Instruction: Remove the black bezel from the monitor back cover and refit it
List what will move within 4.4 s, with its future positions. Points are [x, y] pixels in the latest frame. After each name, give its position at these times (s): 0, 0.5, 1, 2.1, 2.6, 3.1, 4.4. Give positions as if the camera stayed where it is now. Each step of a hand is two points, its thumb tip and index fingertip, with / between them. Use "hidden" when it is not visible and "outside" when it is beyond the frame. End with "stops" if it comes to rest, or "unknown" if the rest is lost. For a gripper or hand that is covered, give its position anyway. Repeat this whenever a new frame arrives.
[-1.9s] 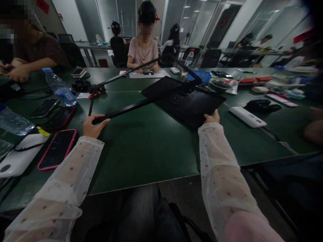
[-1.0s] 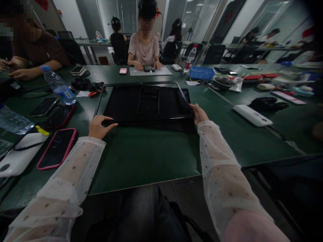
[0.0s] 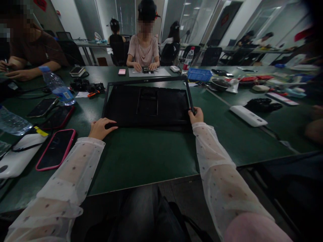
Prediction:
black monitor bezel frame: [147, 99] [145, 105] [145, 106] [143, 109] stops
left hand: [116, 127]/[115, 123] [117, 129]/[114, 128] [105, 121]/[101, 117] [102, 120]/[100, 118] [103, 120]/[100, 118] [103, 120]/[100, 118] [18, 112]/[66, 101]

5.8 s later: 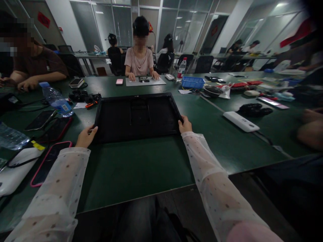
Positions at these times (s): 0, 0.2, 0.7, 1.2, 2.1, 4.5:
black monitor bezel frame: [137, 117] [137, 117] [134, 117] [136, 118] [175, 107] [137, 106]
black monitor back cover: [138, 118] [137, 118] [135, 119] [136, 119] [174, 107] [140, 120]
left hand: [97, 127]/[96, 127] [100, 130]/[98, 127] [96, 130]/[91, 126] [97, 130]/[93, 127] [96, 130]/[97, 128] [92, 126]/[88, 119]
right hand: [179, 121]/[179, 116] [178, 120]/[178, 115] [177, 121]/[177, 116] [173, 118]/[176, 112] [196, 120]/[206, 113] [183, 114]/[189, 104]

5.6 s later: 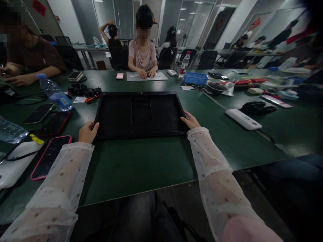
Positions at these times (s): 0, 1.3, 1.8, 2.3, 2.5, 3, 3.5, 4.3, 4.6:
black monitor bezel frame: [140, 116] [194, 103] [201, 101] [194, 79] [174, 79] [138, 105] [136, 118] [138, 122] [138, 122]
black monitor back cover: [141, 116] [194, 103] [199, 103] stops
left hand: [98, 124]/[97, 122] [99, 124]/[96, 130] [97, 122]/[97, 130] [95, 121]/[98, 122] [91, 120]/[88, 114] [95, 121]/[93, 118] [97, 126]/[94, 126] [97, 127]/[94, 125] [107, 129]/[107, 124]
right hand: [178, 117]/[180, 109] [207, 121]/[222, 113] [214, 122]/[233, 118] [200, 109]/[213, 95] [196, 107]/[210, 94] [184, 110]/[190, 100] [176, 118]/[177, 111] [176, 122]/[174, 114] [178, 122]/[174, 113]

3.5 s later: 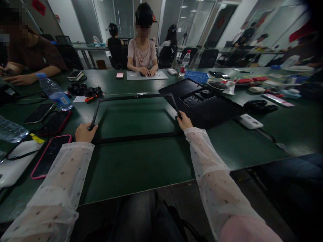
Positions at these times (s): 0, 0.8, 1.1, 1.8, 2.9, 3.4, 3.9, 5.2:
black monitor bezel frame: [136, 118] [138, 122] [138, 121] [144, 99] [138, 112] [137, 110] [139, 98] [138, 97]
left hand: [97, 125]/[94, 125] [97, 126]/[94, 125] [107, 128]/[107, 123] [101, 124]/[88, 114] [114, 133]/[110, 131] [111, 130]/[107, 128] [107, 125]/[102, 124] [107, 125]/[104, 124]
right hand: [176, 118]/[177, 111] [176, 122]/[174, 113] [178, 121]/[174, 112] [187, 111]/[188, 98] [179, 115]/[180, 107] [189, 105]/[186, 106] [213, 118]/[233, 120] unknown

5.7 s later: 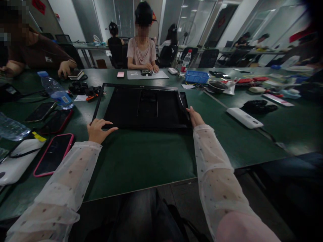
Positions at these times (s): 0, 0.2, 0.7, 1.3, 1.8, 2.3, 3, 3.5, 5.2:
black monitor bezel frame: [141, 106] [142, 108] [144, 109] [146, 109] [142, 111] [141, 113] [141, 113] [139, 110] [140, 114]
black monitor back cover: [148, 109] [148, 109] [148, 109] [146, 110] [142, 112] [142, 113] stops
left hand: [116, 126]/[111, 125] [118, 128]/[113, 126] [119, 130]/[116, 127] [110, 122]/[108, 121] [102, 123]/[99, 122] [100, 125]/[98, 122] [100, 122]/[96, 123] [97, 121]/[95, 122] [99, 125]/[99, 122]
right hand: [189, 106]/[183, 109] [179, 115]/[182, 110] [183, 114]/[183, 108] [187, 116]/[187, 108] [184, 115]/[183, 107] [183, 116]/[183, 109] [178, 115]/[181, 106] [182, 114]/[184, 105] unknown

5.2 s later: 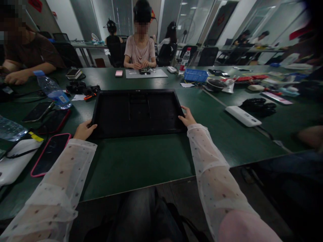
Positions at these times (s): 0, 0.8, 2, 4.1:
black monitor bezel frame: [138, 113] [137, 113] [180, 102] [141, 114]
black monitor back cover: [139, 114] [138, 114] [180, 102] [141, 115]

